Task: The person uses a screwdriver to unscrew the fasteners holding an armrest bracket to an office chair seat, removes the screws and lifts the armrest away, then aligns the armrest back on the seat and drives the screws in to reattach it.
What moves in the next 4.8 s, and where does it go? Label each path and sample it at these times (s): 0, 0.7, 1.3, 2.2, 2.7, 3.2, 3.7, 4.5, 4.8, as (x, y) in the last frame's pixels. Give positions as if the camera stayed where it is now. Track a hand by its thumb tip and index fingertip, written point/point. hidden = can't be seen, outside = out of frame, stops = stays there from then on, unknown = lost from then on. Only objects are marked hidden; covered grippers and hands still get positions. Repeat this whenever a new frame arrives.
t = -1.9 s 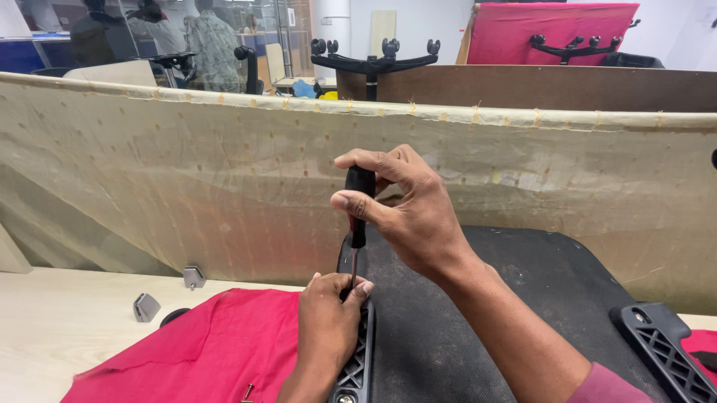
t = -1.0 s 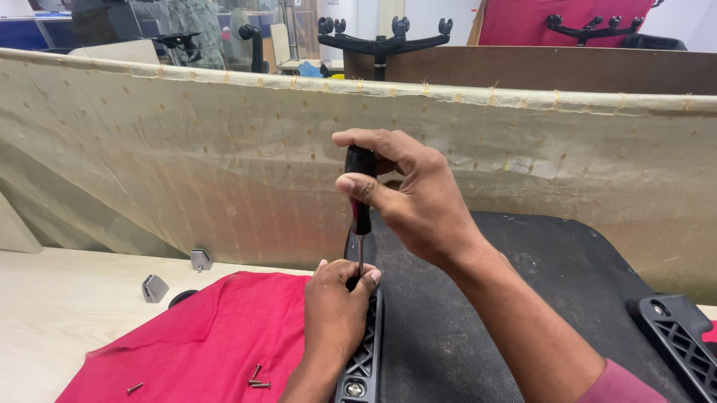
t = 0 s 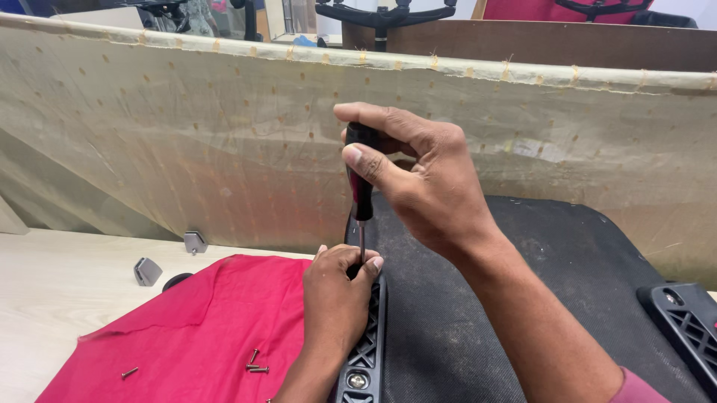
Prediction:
black and red screwdriver: (362, 187) (365, 187) (373, 185) (368, 187) (376, 181) (369, 182) stops
left hand: (376, 257)/(373, 255) (377, 256)/(373, 258) (376, 256)/(373, 255) (375, 255)/(374, 252) (377, 255)/(360, 261) stops
right hand: (350, 155)/(343, 113) (325, 157)/(330, 120) (363, 138)/(355, 107) (343, 153)/(342, 116) (358, 135)/(356, 102) (360, 140)/(344, 100) (367, 139)/(344, 110) (346, 151)/(347, 115) (369, 139)/(351, 105)

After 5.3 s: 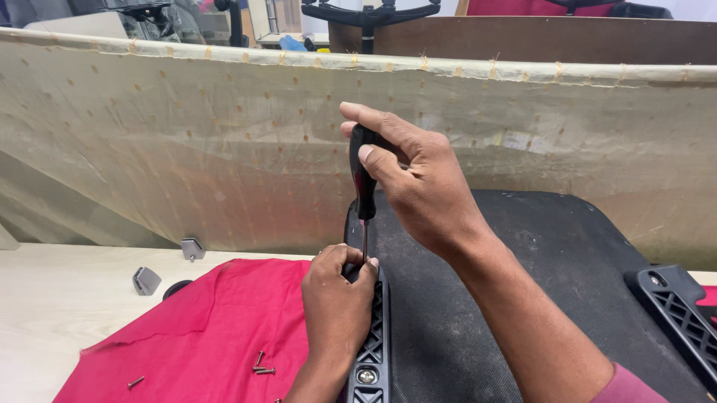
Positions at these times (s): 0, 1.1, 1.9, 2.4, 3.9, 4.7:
black and red screwdriver: (365, 190) (384, 199) (394, 195) (386, 204) (382, 199) (385, 197)
left hand: (371, 264)/(362, 266) (386, 265)/(374, 271) (383, 266)/(367, 263) (395, 281)/(372, 264) (382, 267)/(371, 267) (378, 265)/(369, 265)
right hand: (363, 153)/(347, 113) (368, 162)/(357, 125) (388, 159)/(375, 109) (376, 165)/(362, 123) (379, 154)/(364, 119) (362, 157)/(360, 136)

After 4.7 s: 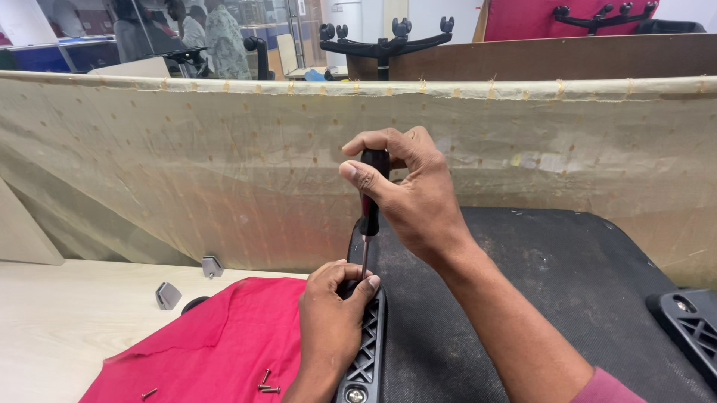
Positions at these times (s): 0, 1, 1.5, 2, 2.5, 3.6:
right hand: (346, 172)/(345, 153) (347, 172)/(348, 146) (333, 174)/(329, 147) (331, 177)/(326, 144) (343, 172)/(329, 141) (345, 168)/(328, 132)

